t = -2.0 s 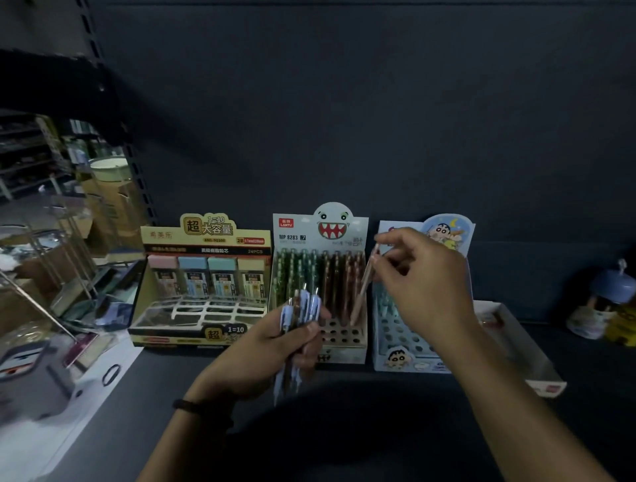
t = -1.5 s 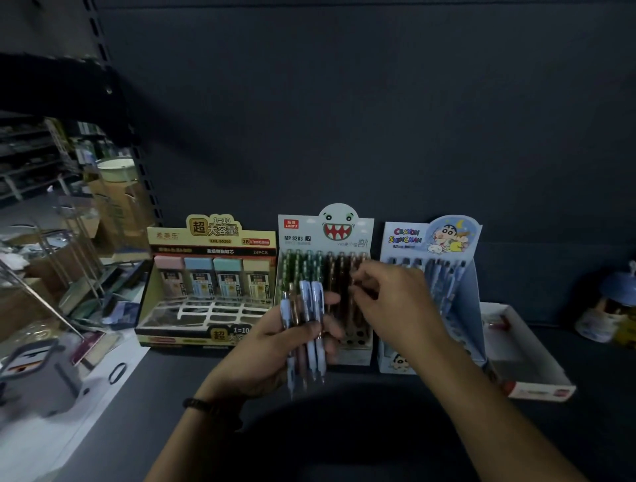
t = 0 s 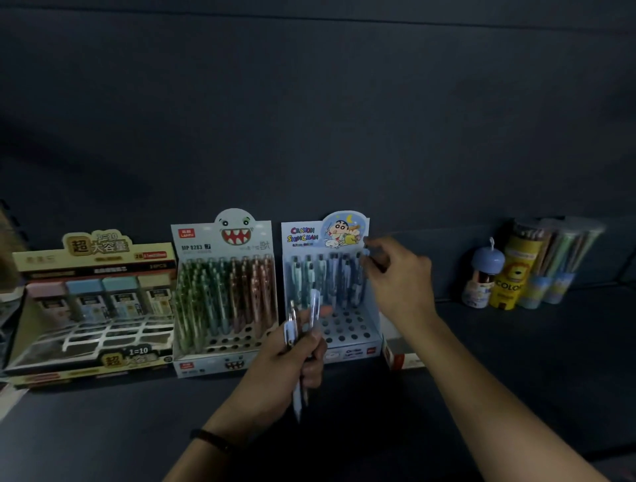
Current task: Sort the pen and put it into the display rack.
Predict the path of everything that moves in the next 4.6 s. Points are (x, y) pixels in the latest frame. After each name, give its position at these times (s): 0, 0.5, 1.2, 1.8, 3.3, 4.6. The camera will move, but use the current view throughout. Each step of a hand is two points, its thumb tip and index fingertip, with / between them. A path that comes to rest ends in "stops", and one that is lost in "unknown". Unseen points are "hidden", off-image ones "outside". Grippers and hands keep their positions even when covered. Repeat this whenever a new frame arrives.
lavender-blue pen: (313, 318) (306, 315) (313, 314) (352, 274) hidden hidden
translucent pink pen: (299, 350) (294, 345) (298, 346) (290, 338) (263, 304) (238, 300)
lavender-blue pen: (294, 366) (289, 361) (289, 360) (286, 359) (226, 351) (196, 332)
left hand: (317, 328)/(329, 308) (307, 334)/(321, 302) (312, 327)/(320, 316) (303, 321)/(318, 305) (243, 331)/(243, 294) (198, 348)/(208, 322)
right hand: (365, 256)/(366, 241) (350, 253)/(338, 238) (334, 272)/(330, 269) (356, 252)/(364, 230) (271, 275)/(271, 251) (243, 269)/(233, 251)

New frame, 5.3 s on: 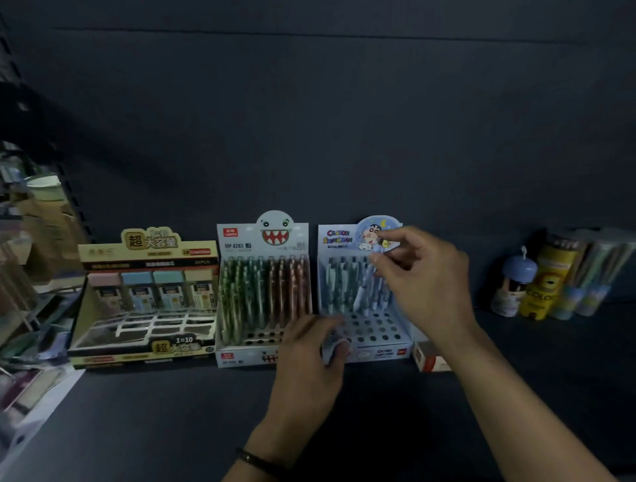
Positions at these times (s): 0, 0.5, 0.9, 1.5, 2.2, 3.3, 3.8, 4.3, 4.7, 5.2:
lavender-blue pen: (367, 278) (385, 279) (384, 283) hidden hidden hidden hidden hidden hidden hidden
left hand: (347, 337)/(347, 320) (346, 367)/(356, 343) (343, 369)/(357, 343) (361, 381)/(372, 360) unknown
right hand: (374, 255)/(376, 238) (386, 253)/(385, 244) (386, 256)/(384, 249) (400, 312)/(402, 308) unknown

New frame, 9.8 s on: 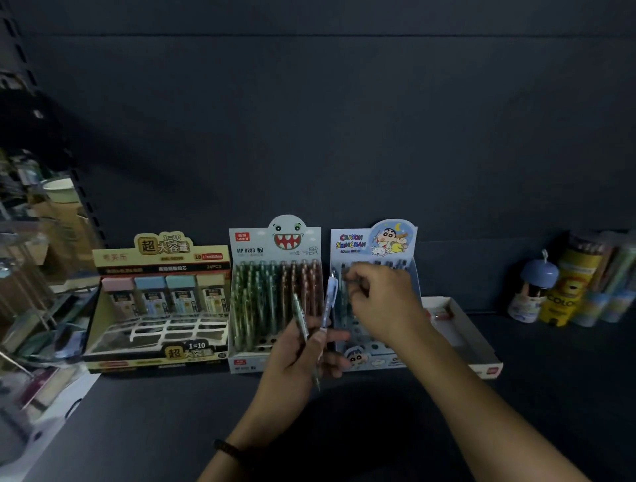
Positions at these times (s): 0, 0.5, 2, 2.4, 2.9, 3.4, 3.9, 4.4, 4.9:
lavender-blue pen: (327, 313) (361, 311) (395, 296) hidden hidden hidden hidden hidden hidden
translucent green pen: (305, 336) (337, 337) (349, 326) (289, 317) (258, 305) (249, 314) hidden hidden hidden
left hand: (318, 330)/(325, 327) (352, 331)/(357, 326) (341, 343)/(355, 328) (284, 340)/(294, 319) (265, 387)/(266, 357) (264, 390)/(266, 360) (379, 465)/(385, 456) unknown
right hand: (354, 280)/(343, 276) (372, 294)/(372, 267) (397, 275)/(395, 265) (294, 291)/(291, 271) (266, 279)/(264, 262) (257, 300)/(249, 278) (418, 448)/(418, 424) unknown

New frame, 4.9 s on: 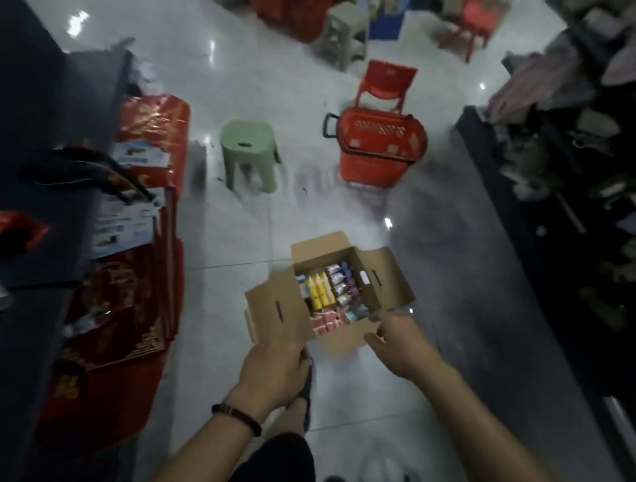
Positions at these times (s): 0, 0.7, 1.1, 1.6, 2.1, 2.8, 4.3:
left hand: (310, 353)/(304, 356) (365, 306)/(364, 304) (367, 317)/(359, 301) (360, 316)/(359, 308) (361, 314)/(361, 307) (344, 259)/(352, 258) unknown
right hand: (365, 335)/(370, 321) (379, 284)/(383, 286) (375, 293)/(380, 297) (375, 293)/(380, 295) (376, 292)/(380, 294) (338, 238)/(340, 238) unknown

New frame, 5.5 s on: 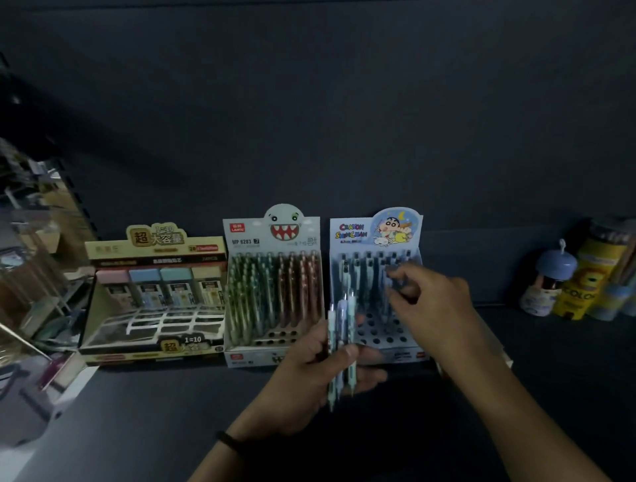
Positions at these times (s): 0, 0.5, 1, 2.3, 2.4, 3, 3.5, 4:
mint-blue pen: (352, 341) (348, 335) (372, 281) hidden hidden hidden hidden hidden
lavender-blue pen: (342, 345) (336, 337) (321, 324) (391, 310) (400, 292) (412, 289) (399, 291) hidden
mint-blue pen: (332, 355) (325, 355) (311, 329) (366, 332) (363, 326) (357, 318) (357, 309) (361, 302)
left hand: (351, 345)/(360, 321) (346, 340)/(362, 330) (322, 333)/(335, 322) (383, 329)/(397, 319) (377, 328)/(388, 308) (356, 338)/(365, 316) (360, 337)/(360, 317) (357, 336)/(356, 315)
right hand: (388, 287)/(386, 275) (351, 306)/(346, 279) (377, 256)/(382, 242) (399, 280)/(402, 249) (410, 271)/(414, 243) (416, 268)/(417, 244) (406, 271)/(399, 267) (368, 281)/(366, 261)

